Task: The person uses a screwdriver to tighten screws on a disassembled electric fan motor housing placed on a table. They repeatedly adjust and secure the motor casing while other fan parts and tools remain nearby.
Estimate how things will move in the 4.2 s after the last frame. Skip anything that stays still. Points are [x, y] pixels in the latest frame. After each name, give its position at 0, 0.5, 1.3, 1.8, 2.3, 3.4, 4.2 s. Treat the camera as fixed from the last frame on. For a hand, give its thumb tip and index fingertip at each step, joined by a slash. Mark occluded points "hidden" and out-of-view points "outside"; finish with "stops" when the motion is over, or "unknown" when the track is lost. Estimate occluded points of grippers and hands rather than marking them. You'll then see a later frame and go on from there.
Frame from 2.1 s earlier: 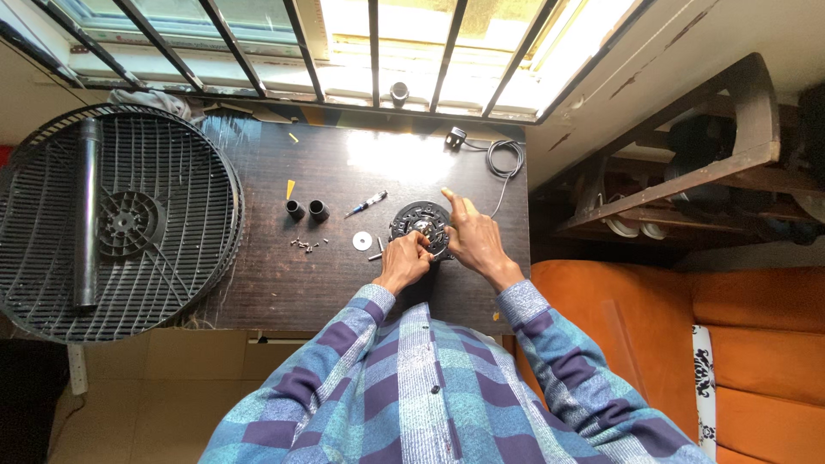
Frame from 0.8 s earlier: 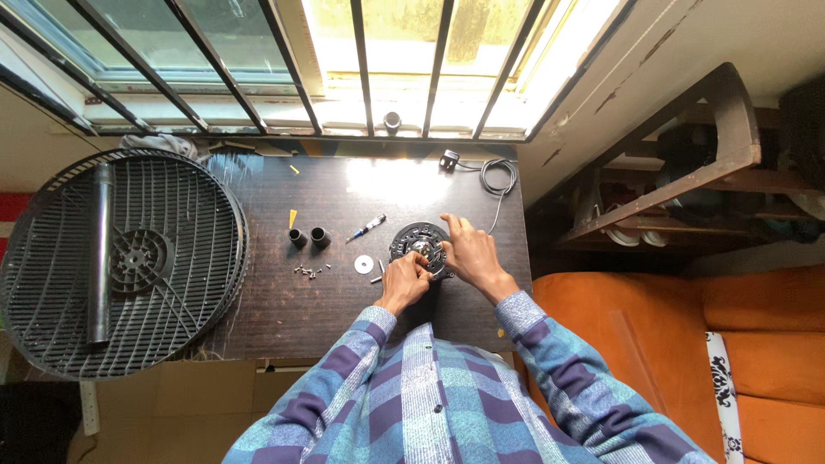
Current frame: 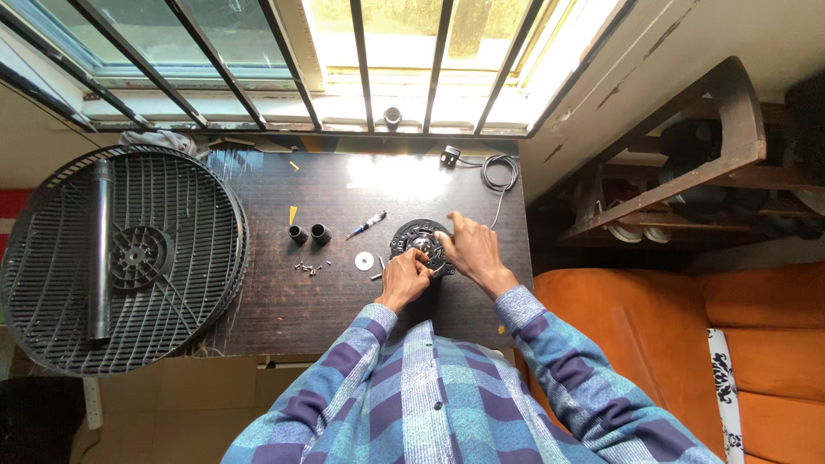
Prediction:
black-handled screwdriver: [443, 242] [444, 242] [445, 242] [447, 243] [445, 244] [479, 268] [468, 275]
left hand: [428, 270]/[424, 261] [427, 269]/[424, 261] [428, 270]/[423, 261] [428, 270]/[423, 261] [422, 272]/[418, 262] [412, 276]/[393, 250] [407, 284]/[388, 259]
right hand: [439, 235]/[452, 216] [441, 235]/[451, 214] [452, 241]/[450, 205] [455, 237]/[455, 206] [452, 243]/[446, 206] [476, 254]/[474, 263] [474, 261]/[468, 274]

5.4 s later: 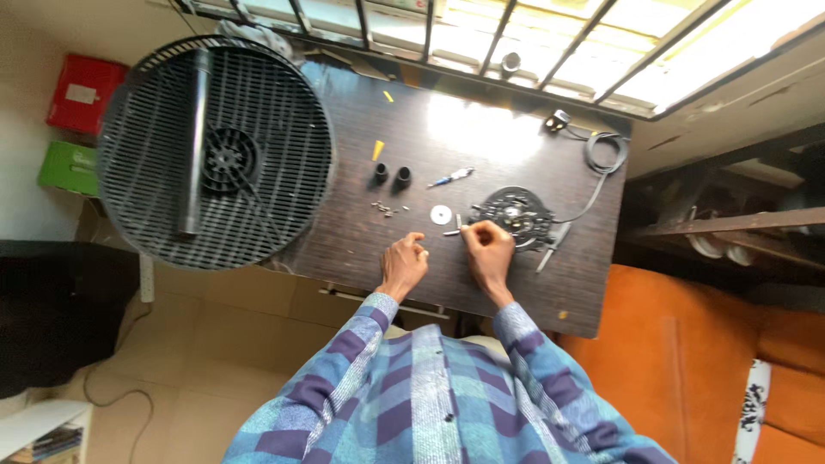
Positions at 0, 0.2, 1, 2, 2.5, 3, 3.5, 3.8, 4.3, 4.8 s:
small metal screw: hidden hidden [339, 196] [417, 224] [494, 237] [507, 237] stops
left hand: [426, 251]/[421, 233] [376, 251]/[369, 232] [323, 270]/[329, 232] [408, 225]/[410, 219] [494, 239]/[490, 236] [508, 241]/[503, 238] [481, 261]/[500, 218] stops
right hand: [465, 227]/[466, 235] [402, 229]/[405, 239] [339, 196]/[343, 192] [426, 226]/[419, 231] [497, 237]/[492, 240] [509, 240]/[504, 241] [518, 235]/[519, 233] stops

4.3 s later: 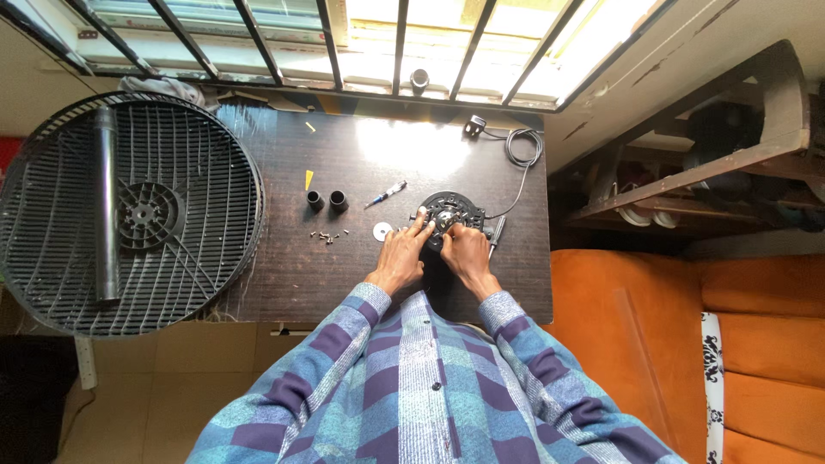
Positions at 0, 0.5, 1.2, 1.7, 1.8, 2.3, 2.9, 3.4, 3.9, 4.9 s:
black-handled screwdriver: [496, 235] [496, 235] [496, 235] [496, 235] [496, 235] [496, 235] [496, 235] [496, 235] [486, 239] [470, 222]
left hand: [417, 267]/[430, 222] [418, 267]/[431, 222] [418, 268]/[432, 222] [419, 268]/[433, 222] [419, 268]/[433, 222] [420, 266]/[434, 222] [421, 266]/[433, 220] [421, 265]/[429, 219] [423, 263]/[427, 224] [436, 244]/[439, 242]
right hand: [445, 235]/[449, 237] [446, 234]/[447, 232] [449, 237]/[451, 231] [449, 234]/[450, 232] [449, 234]/[450, 233] [448, 234]/[449, 232] [443, 228]/[452, 236] [502, 234]/[504, 238] [483, 238]/[481, 246] [464, 223]/[464, 220]

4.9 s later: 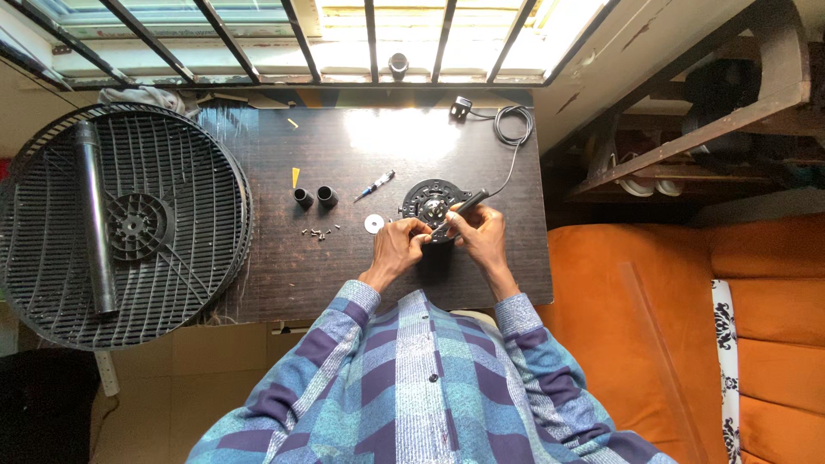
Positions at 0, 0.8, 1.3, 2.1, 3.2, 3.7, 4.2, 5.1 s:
black-handled screwdriver: [462, 210] [451, 213] [448, 215] [443, 218] [435, 216] [433, 211] stops
left hand: [423, 236]/[427, 233] [423, 242]/[428, 223] [424, 242]/[428, 224] [425, 240]/[426, 224] [423, 221]/[430, 214] [437, 223]/[427, 209] [427, 220]/[434, 204] [430, 218]/[433, 208]
right hand: [449, 213]/[450, 209] [446, 219]/[448, 211] [443, 220]/[444, 210] [429, 211]/[450, 220] [439, 215]/[433, 203] [421, 203]/[454, 219] [437, 214]/[431, 207] [423, 208]/[451, 219]

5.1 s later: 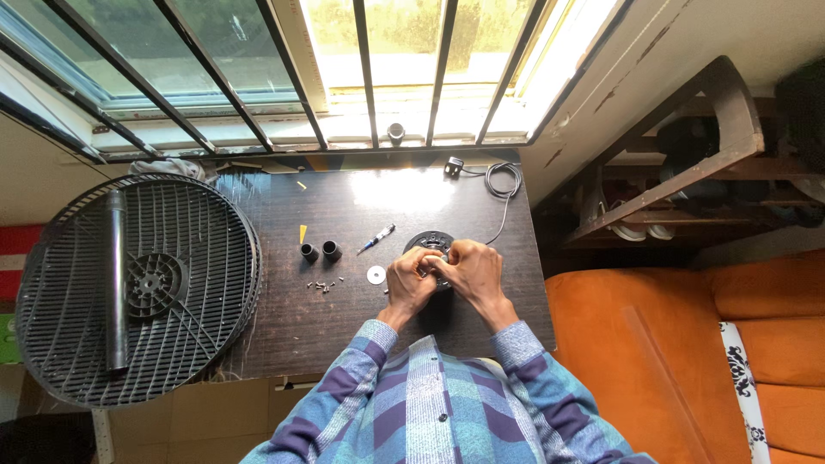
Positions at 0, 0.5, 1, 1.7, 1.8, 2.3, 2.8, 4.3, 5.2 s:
left hand: [435, 266]/[438, 256] [435, 263]/[436, 244] [438, 263]/[435, 256] [436, 265]/[436, 256] [435, 264]/[436, 254] [422, 269]/[423, 255] [422, 294]/[423, 261] stops
right hand: [428, 257]/[455, 266] [445, 257]/[436, 248] [437, 251]/[455, 253] [435, 241]/[456, 267] [439, 250]/[451, 240] [437, 251]/[443, 250] [436, 248]/[444, 250] [441, 267]/[439, 240] [435, 259]/[449, 243]

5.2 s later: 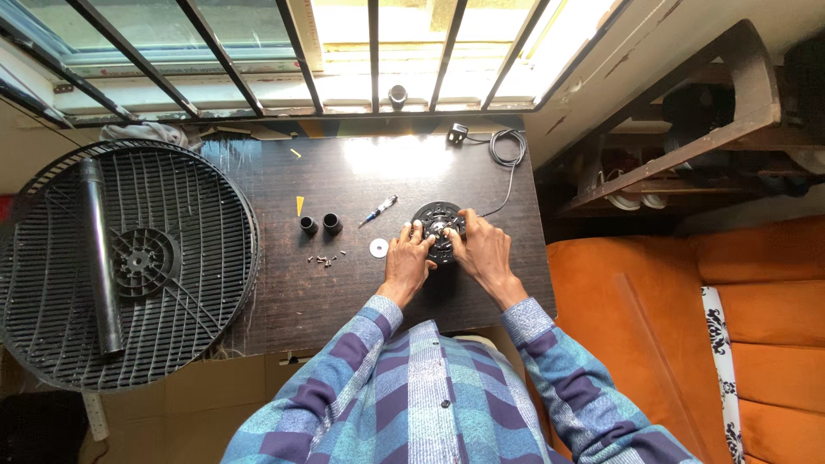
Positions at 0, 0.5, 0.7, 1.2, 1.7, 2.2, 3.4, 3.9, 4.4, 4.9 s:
black-handled screwdriver: [455, 232] [456, 232] [458, 233] [463, 230] [459, 235] [451, 232] [442, 233] [441, 227] stops
left hand: [433, 266]/[433, 237] [433, 267]/[433, 238] [433, 266]/[433, 238] [435, 269]/[434, 238] [436, 267]/[435, 236] [437, 267]/[410, 216] [437, 269]/[415, 220] stops
right hand: [450, 231]/[463, 214] [454, 233]/[462, 212] [457, 240]/[463, 217] [459, 236]/[465, 221] [449, 237]/[448, 230] [444, 234]/[440, 227] [437, 237]/[437, 227] [438, 232]/[436, 225] [454, 221]/[445, 222] [443, 228]/[431, 215]

